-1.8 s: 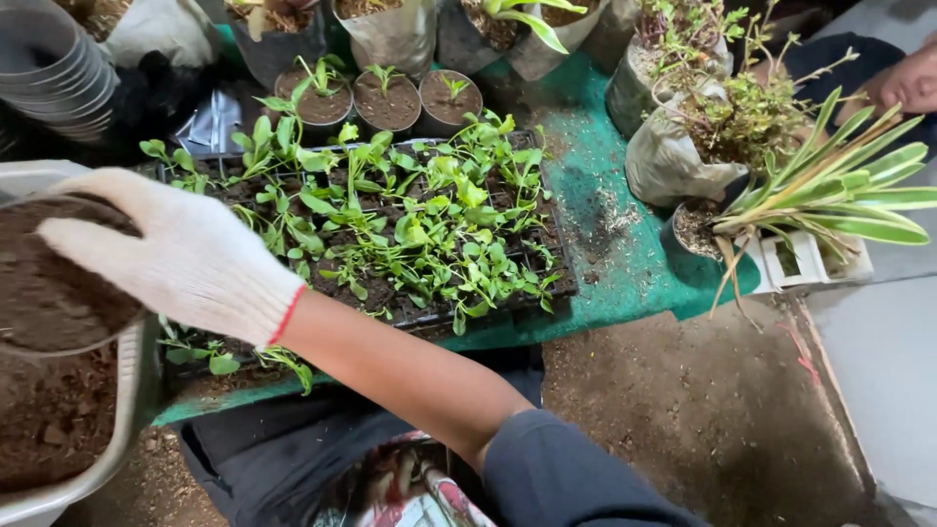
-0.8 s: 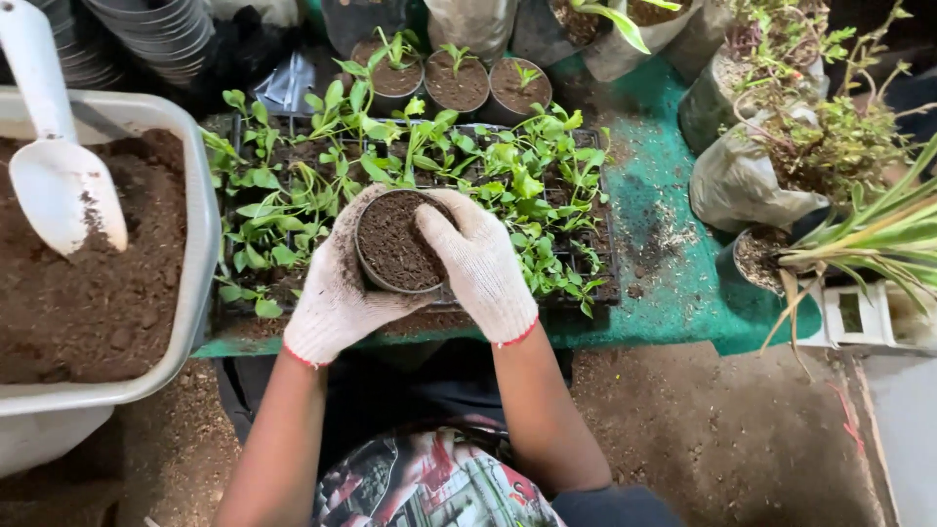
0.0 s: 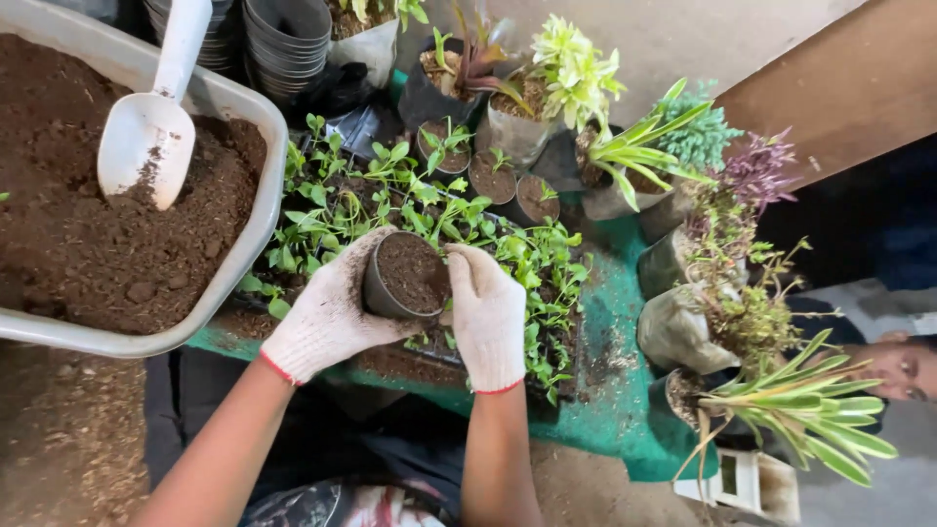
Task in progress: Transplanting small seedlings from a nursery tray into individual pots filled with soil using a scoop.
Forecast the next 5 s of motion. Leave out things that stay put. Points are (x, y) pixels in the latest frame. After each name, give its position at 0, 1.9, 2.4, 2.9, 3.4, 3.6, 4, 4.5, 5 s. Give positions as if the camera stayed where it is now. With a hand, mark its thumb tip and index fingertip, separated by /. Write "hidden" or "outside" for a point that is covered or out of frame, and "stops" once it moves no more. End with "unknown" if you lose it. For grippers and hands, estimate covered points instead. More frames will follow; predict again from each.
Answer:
small black pot of soil: (407, 275) (476, 285) (476, 284) (485, 287) (473, 291) (467, 291) (454, 293) (441, 303) (444, 320)
right hand: (457, 256)/(446, 248) (504, 266)/(489, 241) (506, 266)/(490, 246) (506, 264)/(489, 243) (504, 270)/(478, 248) (498, 267)/(472, 248) (489, 316)/(488, 260) (421, 352)/(445, 319) (409, 364)/(457, 344)

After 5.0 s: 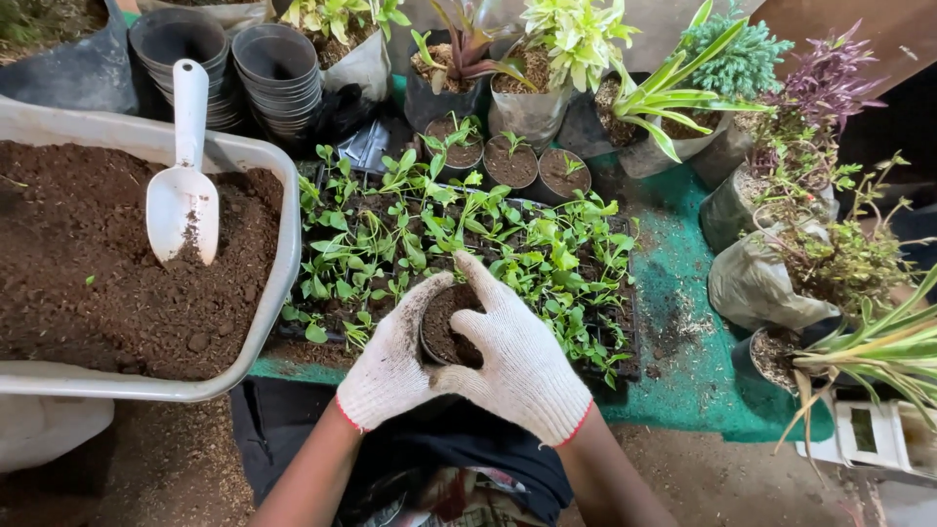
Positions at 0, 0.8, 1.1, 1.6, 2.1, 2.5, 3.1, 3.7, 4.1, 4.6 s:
small black pot of soil: (457, 325) (495, 357) (499, 357) (464, 376) (437, 353) (430, 348) (472, 314) (476, 304) stops
left hand: (474, 375)/(433, 278) (515, 407)/(491, 310) (520, 368)/(511, 311) (488, 406)/(469, 317) (459, 396)/(438, 309) (435, 368)/(427, 307) (500, 365)/(472, 282) (496, 342)/(471, 269) (501, 340)/(475, 266) (501, 337)/(477, 263)
right hand: (424, 374)/(472, 348) (503, 354)/(517, 298) (494, 345)/(498, 292) (468, 360)/(459, 313) (451, 391)/(449, 336) (414, 397)/(432, 350) (606, 256)/(599, 239) (580, 259)/(560, 253) (567, 249)/(579, 242) (566, 243)/(565, 249)

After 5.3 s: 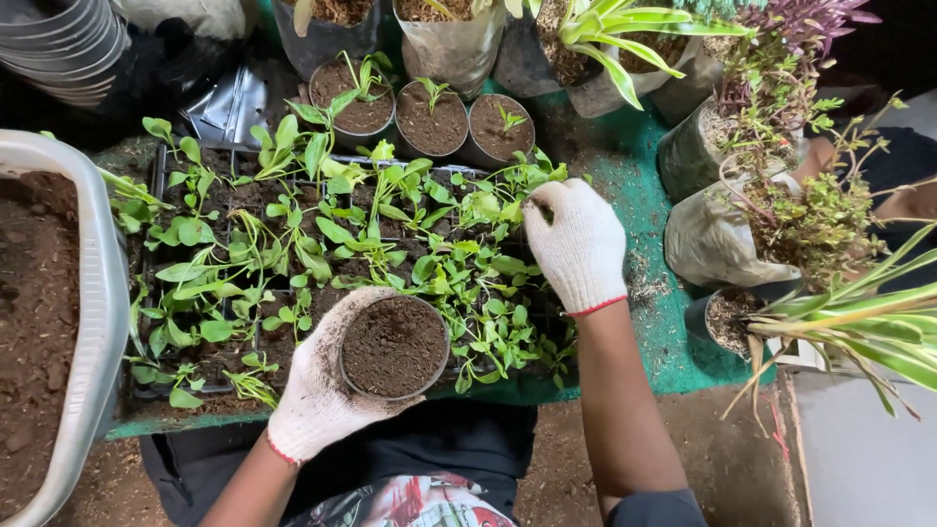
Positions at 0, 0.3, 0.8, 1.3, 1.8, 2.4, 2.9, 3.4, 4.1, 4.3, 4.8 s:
small black pot of soil: (394, 347) (395, 347) (397, 346) (396, 346) (398, 346) (397, 346) (395, 347) (397, 348) (391, 353) (393, 364) (369, 372)
small green seedling: hidden hidden hidden hidden hidden hidden (496, 243) (505, 239) (544, 243) (480, 293) (360, 379)
left hand: (421, 398)/(384, 295) (424, 395)/(386, 296) (424, 395)/(387, 296) (423, 398)/(386, 294) (424, 397)/(387, 295) (423, 398)/(383, 295) (420, 399)/(382, 297) (420, 399)/(384, 296) (429, 390)/(394, 297) (433, 408)/(395, 309) (417, 419)/(371, 317)
right hand: (529, 206)/(529, 208) (514, 205)/(519, 215) (557, 210)/(557, 182) (497, 258)/(507, 243) (482, 251)/(491, 222) (487, 256)/(491, 220) (494, 249)/(493, 240) (503, 254)/(506, 255) (540, 263)/(529, 247) (494, 315)/(481, 288) (369, 394)/(360, 375)

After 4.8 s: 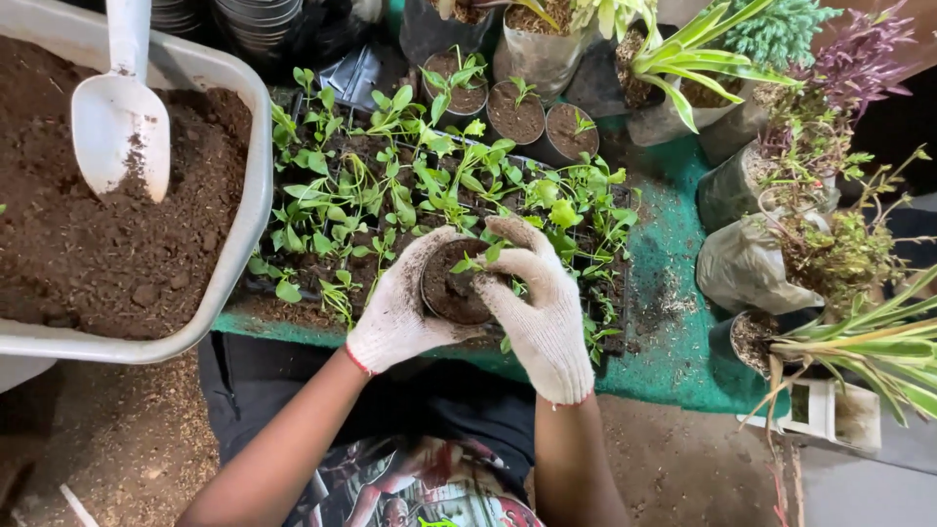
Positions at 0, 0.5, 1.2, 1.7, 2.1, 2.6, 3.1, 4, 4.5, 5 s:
small green seedling: (476, 261) (469, 262) (474, 257) (461, 240) (463, 244) (462, 243) (463, 246) (463, 244) (466, 250) (457, 244)
left hand: (495, 324)/(467, 239) (482, 324)/(457, 237) (493, 327)/(467, 238) (482, 323)/(454, 234) (482, 320)/(456, 231) (484, 312)/(457, 230) (487, 321)/(456, 230) (477, 319)/(450, 227) (480, 319)/(450, 227) (468, 318)/(448, 224)
right hand: (482, 272)/(474, 259) (472, 271)/(470, 259) (474, 290)/(473, 264) (466, 277)/(463, 258) (461, 278)/(461, 258) (460, 279)/(459, 259) (476, 286)/(472, 260) (463, 297)/(458, 266) (467, 309)/(465, 266) (430, 308)/(442, 266)

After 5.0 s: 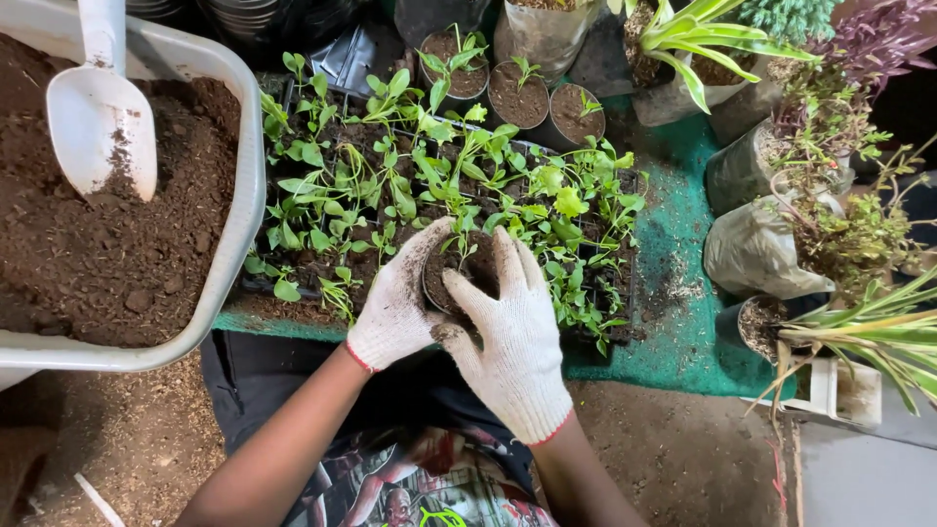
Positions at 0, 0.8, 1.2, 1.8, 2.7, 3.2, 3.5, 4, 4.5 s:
small black pot of soil: (464, 274) (468, 287) (464, 277) (464, 275) (463, 281) (461, 282) (462, 280) (445, 275) (252, 287)
small green seedling: (461, 243) (465, 252) (478, 292) (484, 312) (475, 298) (488, 289) (489, 285) (466, 269) (261, 271)
left hand: (473, 319)/(451, 222) (490, 334)/(470, 235) (487, 326)/(461, 230) (481, 324)/(457, 228) (479, 329)/(453, 228) (482, 331)/(456, 229) (479, 329)/(453, 229) (469, 320)/(437, 228) (320, 341)/(204, 232)
right hand: (435, 312)/(446, 269) (464, 282)/(465, 265) (468, 295)/(467, 271) (481, 320)/(473, 283) (469, 321)/(447, 269) (463, 316)/(448, 272) (455, 319)/(464, 229) (473, 306)/(458, 217) (283, 325)/(237, 238)

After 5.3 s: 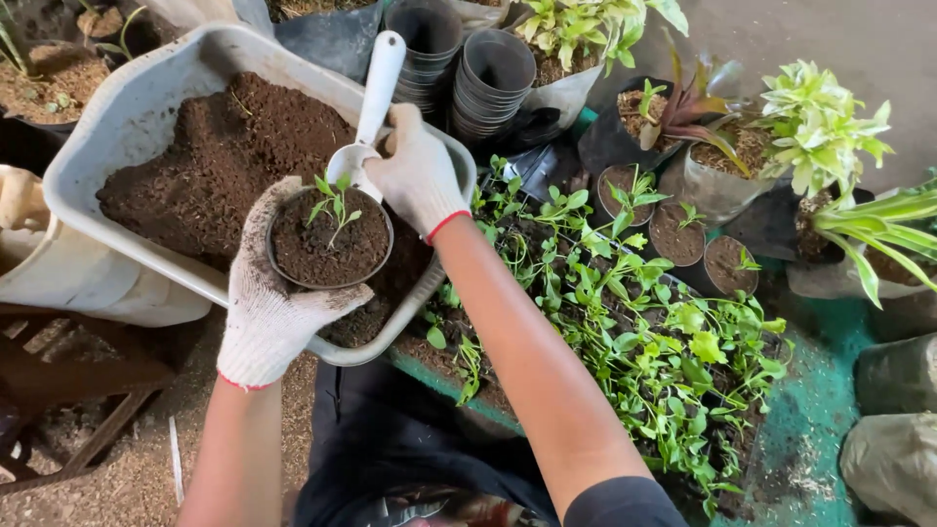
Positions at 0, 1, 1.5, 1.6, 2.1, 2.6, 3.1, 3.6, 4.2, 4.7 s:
small black pot of soil: (329, 237) (313, 237) (315, 234) (321, 232) (330, 237) (330, 241) (300, 236) (299, 231) (315, 235) (319, 234)
small green seedling: (332, 203) (304, 202) (304, 196) (307, 198) (316, 201) (324, 205) (285, 200) (286, 195) (305, 198) (308, 197)
white plastic scoop: (359, 154) (376, 131) (401, 88) (385, 98) (366, 109) (412, 110) (402, 115) (347, 185) (407, 121) (394, 110)
left hand: (369, 288)/(294, 186) (359, 278)/(276, 199) (357, 262)/(282, 197) (360, 268)/(294, 196) (362, 286)/(306, 206) (364, 286)/(306, 203) (348, 282)/(264, 201) (345, 272)/(257, 190) (355, 280)/(279, 192) (358, 273)/(268, 177)
right hand: (365, 157)/(388, 125) (394, 150)/(379, 125) (419, 113)/(421, 112) (404, 125)/(388, 104) (389, 127)/(376, 111) (425, 133)/(438, 135) (415, 124)/(422, 109) (371, 200)/(372, 193) (419, 140)/(410, 123) (407, 130)/(401, 124)

